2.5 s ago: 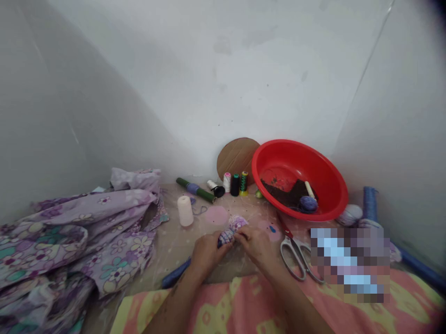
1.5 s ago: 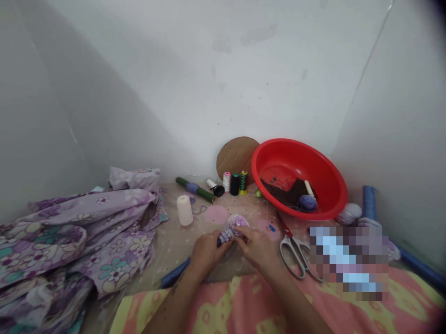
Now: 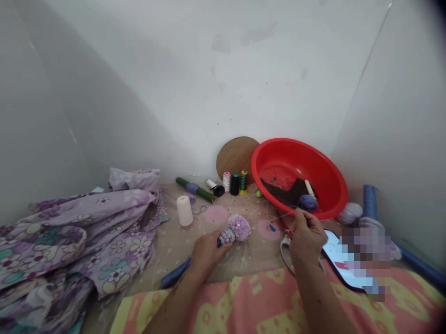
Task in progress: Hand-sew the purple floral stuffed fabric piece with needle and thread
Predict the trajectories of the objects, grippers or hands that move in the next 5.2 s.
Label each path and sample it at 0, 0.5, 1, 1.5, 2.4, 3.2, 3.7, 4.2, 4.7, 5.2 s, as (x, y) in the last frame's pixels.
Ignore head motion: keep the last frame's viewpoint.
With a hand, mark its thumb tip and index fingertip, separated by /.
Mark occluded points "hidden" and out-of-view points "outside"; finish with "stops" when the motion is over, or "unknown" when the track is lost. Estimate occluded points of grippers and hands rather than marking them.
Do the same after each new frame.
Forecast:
sewing needle with thread: (293, 211) (255, 219) (229, 238) (228, 237) (228, 239) (228, 238) (228, 238) (229, 238) (243, 234) (242, 234)
right hand: (300, 211)/(298, 212) (259, 220)/(255, 224) (234, 243)/(227, 237) (235, 244)/(227, 237) (234, 243)/(227, 239) (233, 242)/(227, 242) (231, 240)/(228, 242) (232, 244)/(229, 239) (248, 235)/(243, 232) (247, 236)/(241, 235)

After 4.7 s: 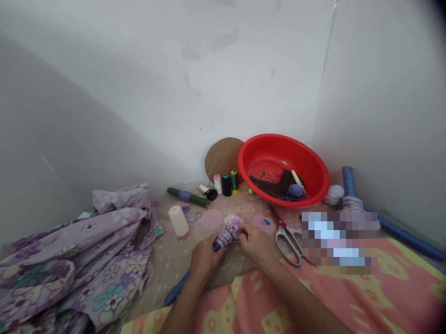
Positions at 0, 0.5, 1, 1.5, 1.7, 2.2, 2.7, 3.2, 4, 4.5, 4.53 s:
left hand: (226, 247)/(221, 236) (222, 242)/(218, 237) (216, 232)/(217, 241) (216, 231)/(217, 242) (216, 231)/(217, 242) (215, 231)/(217, 244) (221, 233)/(220, 241) (213, 230)/(216, 242) (225, 240)/(217, 240) (225, 245)/(219, 240) (225, 245)/(219, 241)
right hand: (244, 234)/(239, 232) (243, 235)/(238, 235) (246, 231)/(240, 230) (241, 239)/(239, 243) (248, 238)/(247, 244) (344, 304)/(314, 312) (300, 255)/(290, 257) (225, 251)/(229, 254) (234, 244)/(232, 245) (225, 237)/(227, 232) (225, 237)/(226, 232)

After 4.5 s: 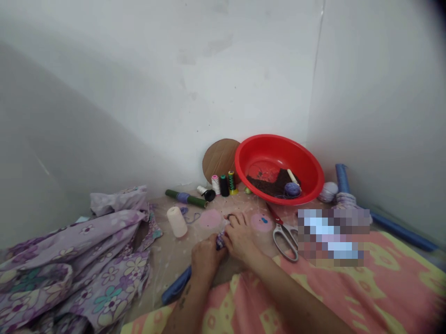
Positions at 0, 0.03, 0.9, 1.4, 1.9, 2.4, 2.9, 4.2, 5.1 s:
sewing needle with thread: hidden hidden hidden (243, 212) (251, 202) (229, 234) (239, 219) (230, 228) (268, 201)
right hand: (223, 236)/(225, 231) (223, 236)/(224, 231) (221, 236)/(220, 232) (247, 203)/(246, 207) (255, 207)/(253, 205) (231, 238)/(230, 239) (241, 219)/(239, 221) (233, 229)/(232, 232) (271, 204)/(269, 201)

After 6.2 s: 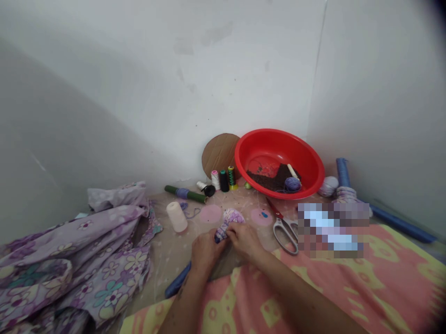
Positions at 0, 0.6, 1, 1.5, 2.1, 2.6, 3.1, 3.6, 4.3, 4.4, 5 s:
sewing needle with thread: (227, 228) (229, 226) (231, 223) (251, 213) (233, 228) (227, 232) stops
right hand: (231, 232)/(228, 236) (230, 227)/(233, 233) (234, 223)/(236, 230) (253, 214)/(252, 216) (236, 230)/(233, 234) (231, 237)/(228, 239) (229, 238)/(223, 235) stops

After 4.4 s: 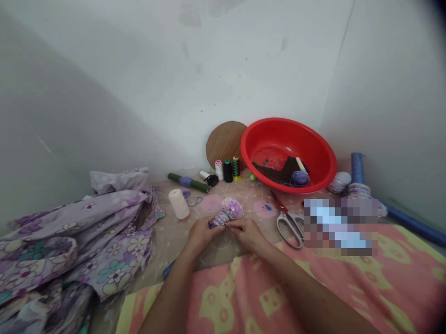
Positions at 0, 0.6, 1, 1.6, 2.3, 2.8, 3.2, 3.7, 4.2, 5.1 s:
sewing needle with thread: (226, 224) (228, 223) (228, 223) (227, 223) (228, 222) (227, 224) (227, 224) (233, 225) (224, 234) (273, 190)
left hand: (223, 227)/(221, 224) (223, 227)/(221, 224) (224, 227)/(221, 225) (224, 227)/(222, 225) (226, 229)/(220, 228) (225, 230)/(222, 228) (223, 229)/(222, 227) (223, 230)/(224, 228) (217, 216)/(219, 230) (226, 225)/(219, 227)
right hand: (232, 229)/(224, 225) (231, 228)/(225, 227) (230, 227)/(226, 229) (229, 226)/(226, 228) (229, 224)/(228, 228) (231, 230)/(226, 220) (229, 232)/(224, 222) (237, 229)/(231, 227) (228, 237)/(225, 241) (279, 189)/(276, 185)

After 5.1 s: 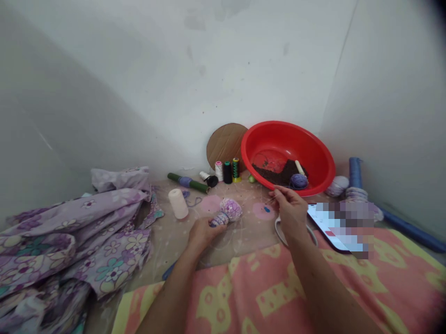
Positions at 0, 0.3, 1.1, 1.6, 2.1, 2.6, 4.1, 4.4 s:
sewing needle with thread: (272, 192) (287, 188) hidden hidden hidden hidden (274, 185) (228, 211)
right hand: (278, 191)/(275, 188) (290, 194)/(289, 184) unknown

